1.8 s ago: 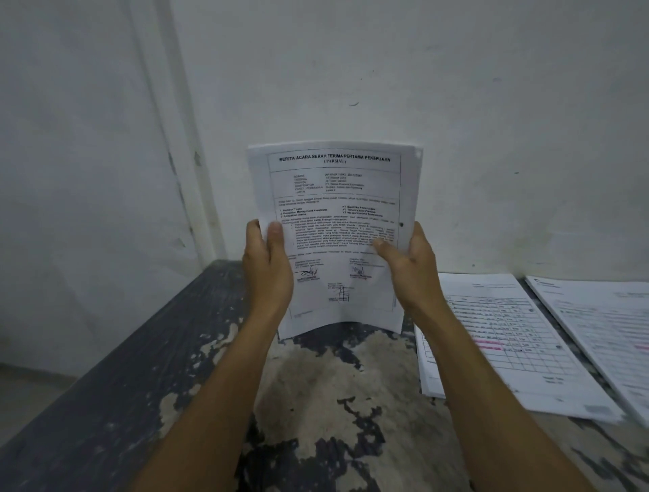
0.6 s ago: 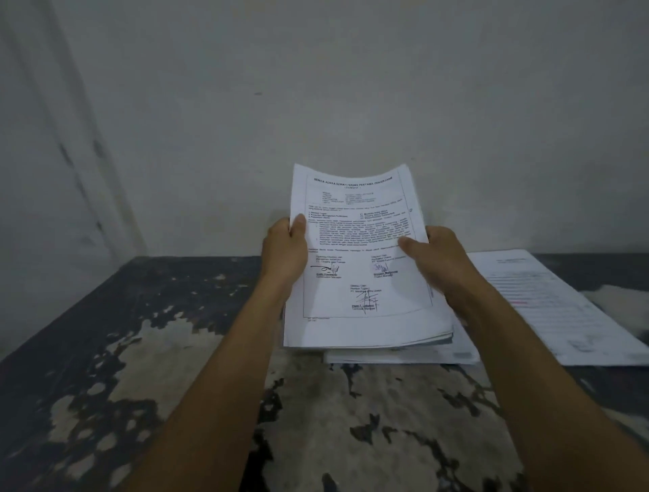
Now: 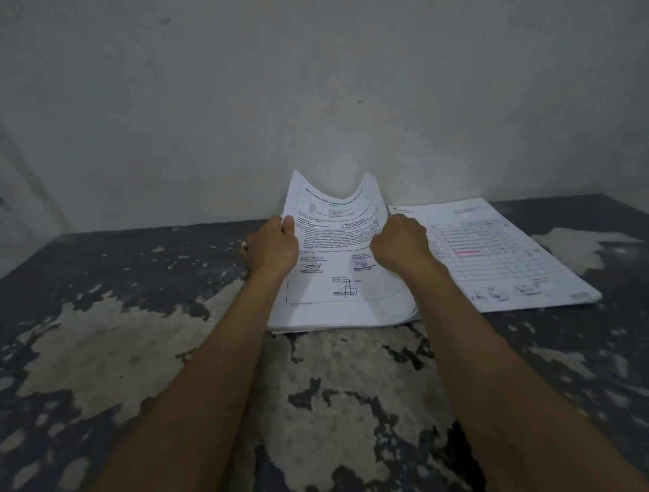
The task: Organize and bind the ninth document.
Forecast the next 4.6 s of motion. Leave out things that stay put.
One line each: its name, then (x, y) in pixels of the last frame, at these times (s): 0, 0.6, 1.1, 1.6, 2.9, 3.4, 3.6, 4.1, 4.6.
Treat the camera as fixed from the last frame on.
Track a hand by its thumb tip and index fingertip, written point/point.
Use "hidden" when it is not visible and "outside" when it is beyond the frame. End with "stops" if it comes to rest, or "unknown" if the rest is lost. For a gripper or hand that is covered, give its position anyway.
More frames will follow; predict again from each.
paper stack with signed cover page: (338, 254) (337, 256) (331, 257) (332, 259) (317, 131) (325, 161) (324, 149) (327, 151) (332, 161)
left hand: (287, 214)/(287, 228) (286, 213)/(295, 231) (280, 214)/(289, 228) (284, 217)/(288, 236) (231, 114)/(208, 85) (244, 143)/(249, 150) (254, 138)/(255, 142) (253, 143)/(255, 146) (249, 141)/(268, 145)
right hand: (379, 240)/(384, 240) (376, 246)/(385, 237) (369, 243)/(374, 241) (368, 245)/(369, 240) (368, 148)/(391, 135) (368, 164)/(369, 147) (368, 149)/(370, 139) (368, 160)/(382, 143) (376, 167)/(380, 152)

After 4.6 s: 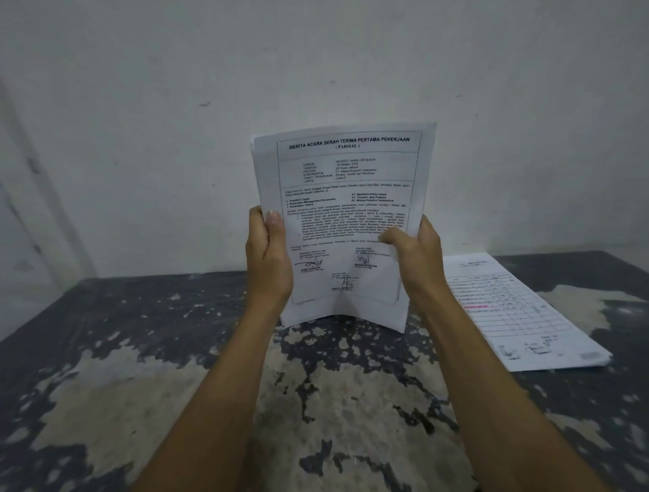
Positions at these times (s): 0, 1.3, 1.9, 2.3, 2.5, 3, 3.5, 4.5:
paper stack with signed cover page: (345, 225) (359, 234) (472, 276) (472, 309) (472, 307) (463, 306) (391, 240) (285, 233)
left hand: (272, 209)/(288, 211) (287, 202)/(295, 223) (401, 239)/(407, 250) (416, 266)/(405, 272) (415, 263)/(407, 267) (407, 261)/(398, 256) (320, 213)/(322, 217) (215, 215)/(220, 218)
right hand: (384, 231)/(388, 217) (403, 212)/(402, 201) (518, 262)/(520, 261) (521, 294)/(525, 285) (521, 296)/(523, 294) (501, 293)/(507, 270) (438, 230)/(438, 215) (325, 232)/(325, 219)

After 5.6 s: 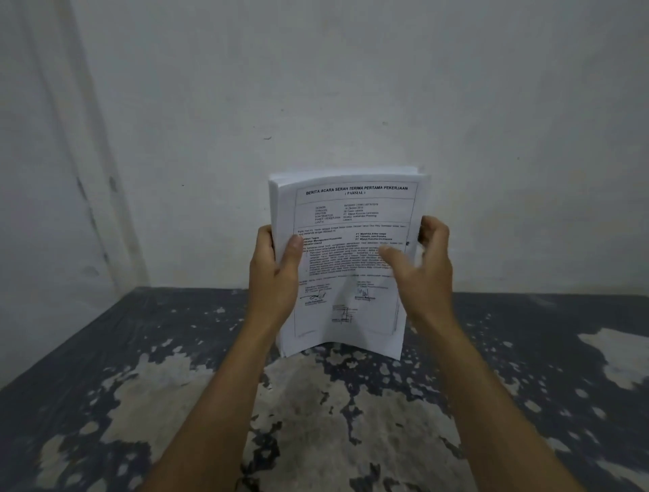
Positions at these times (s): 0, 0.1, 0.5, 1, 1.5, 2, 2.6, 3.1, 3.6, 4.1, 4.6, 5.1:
paper stack with signed cover page: (347, 262) (342, 260) (336, 274) (336, 277) (342, 265) (337, 264) (344, 263) (346, 267) (340, 257) (344, 260) (360, 318) (358, 349)
left hand: (295, 233)/(293, 228) (290, 235)/(289, 228) (282, 235)/(283, 231) (286, 236)/(286, 231) (289, 237)/(288, 231) (285, 238)/(283, 230) (292, 240)/(290, 234) (286, 236)/(290, 236) (294, 237)/(288, 243) (289, 254)/(289, 255) (310, 284)/(316, 289) (316, 321)/(310, 326)
right hand: (381, 246)/(415, 217) (374, 235)/(420, 181) (305, 220)/(311, 172) (293, 235)/(292, 167) (405, 212)/(444, 150) (380, 268)/(385, 247) (384, 264)/(389, 254) (382, 265)/(388, 245) (379, 254)/(379, 258) (387, 265)/(390, 272) (399, 293)/(397, 290) (402, 340)/(423, 326)

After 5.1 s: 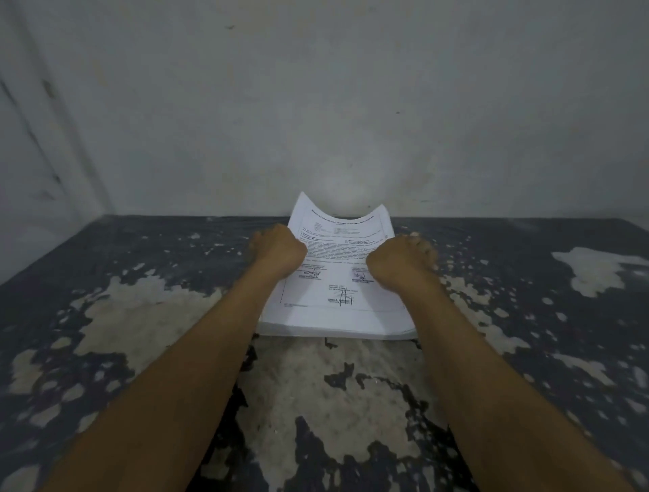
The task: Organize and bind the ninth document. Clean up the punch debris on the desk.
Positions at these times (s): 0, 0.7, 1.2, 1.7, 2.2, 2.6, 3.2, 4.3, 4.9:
paper stack with signed cover page: (338, 270) (336, 261) (316, 249) stops
blue hole punch with cream lever: hidden hidden outside outside outside outside (514, 279) (499, 290) (499, 290)
left hand: (295, 242)/(288, 248) (295, 231)/(276, 215) (433, 233)/(423, 250) outside outside outside (492, 307)/(492, 268) outside outside
right hand: (382, 258)/(403, 246) (375, 237)/(389, 224) (503, 269)/(517, 297) outside outside outside (570, 271)/(564, 261) outside outside

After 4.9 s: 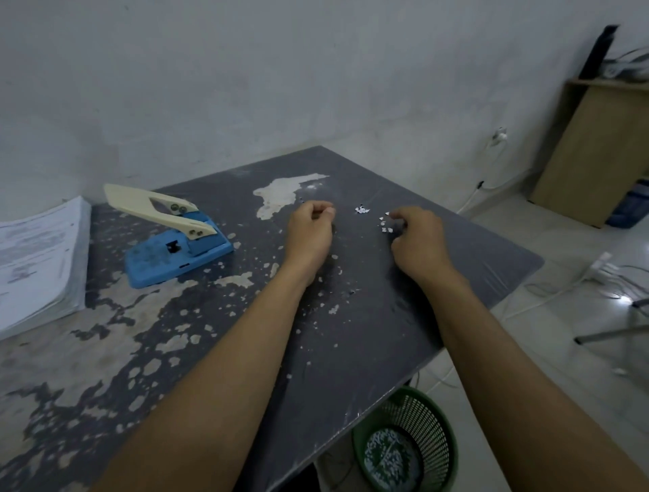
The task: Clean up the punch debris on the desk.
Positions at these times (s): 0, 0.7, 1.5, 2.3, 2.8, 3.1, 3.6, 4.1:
small white paper punch scraps: (386, 225) (356, 226) (319, 228) (308, 237) stops
left hand: (327, 209)/(333, 207) (308, 208)/(318, 205) (294, 207)/(326, 203) (290, 211)/(322, 201) (293, 211)/(324, 204) stops
right hand: (409, 241)/(393, 226) (389, 243)/(380, 246) (329, 224)/(319, 218) (328, 224)/(329, 214) (406, 208)/(390, 203) (405, 226)/(383, 218) (377, 239)/(363, 240) (361, 221)/(351, 220)

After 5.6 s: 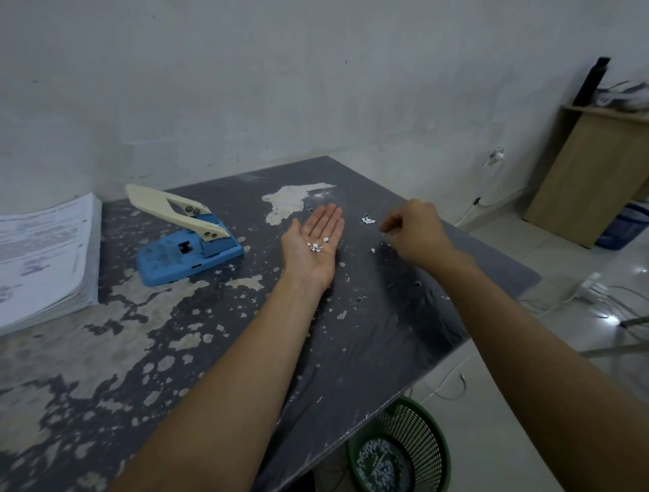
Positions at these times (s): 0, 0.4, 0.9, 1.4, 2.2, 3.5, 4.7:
right hand: (401, 231)/(385, 229) (416, 241)/(400, 234) (403, 254)/(382, 245) (397, 247)/(381, 244) (354, 241)/(348, 239) (377, 228)/(362, 216) (335, 231)/(326, 226)

